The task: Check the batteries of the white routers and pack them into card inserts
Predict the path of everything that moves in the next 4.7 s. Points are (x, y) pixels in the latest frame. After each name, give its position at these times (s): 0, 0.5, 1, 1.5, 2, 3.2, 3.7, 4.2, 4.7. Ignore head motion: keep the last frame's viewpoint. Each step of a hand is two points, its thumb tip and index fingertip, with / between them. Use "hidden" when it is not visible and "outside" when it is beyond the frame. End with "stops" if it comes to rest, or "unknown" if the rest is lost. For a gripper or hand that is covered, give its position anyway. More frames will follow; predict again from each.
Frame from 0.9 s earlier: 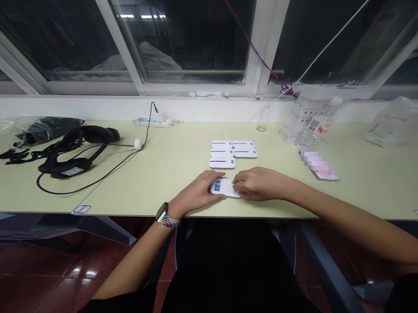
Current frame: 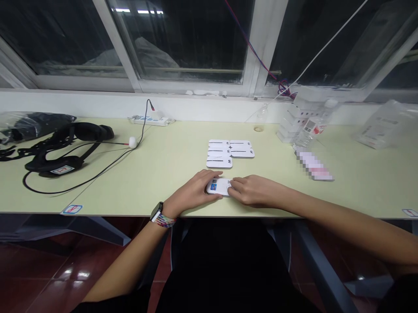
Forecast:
white router back cover: (221, 185) (222, 185) (224, 185) (250, 177) (264, 170) stops
black router battery: hidden hidden hidden (222, 185) (222, 185) hidden (222, 185) (237, 179) (247, 183)
left hand: (221, 196)/(224, 175) (221, 194)/(225, 173) (221, 195)/(225, 171) (221, 195)/(222, 168) (219, 197)/(223, 169) (221, 195)/(216, 159) (219, 196)/(214, 159) (219, 196)/(216, 161) (219, 196)/(217, 164)
right hand: (238, 188)/(236, 192) (236, 187)/(234, 190) (230, 195)/(225, 178) (258, 172)/(257, 178) (273, 166)/(274, 157) (217, 186)/(219, 184) (217, 192)/(214, 188) (241, 183)/(238, 174) (259, 188)/(253, 175)

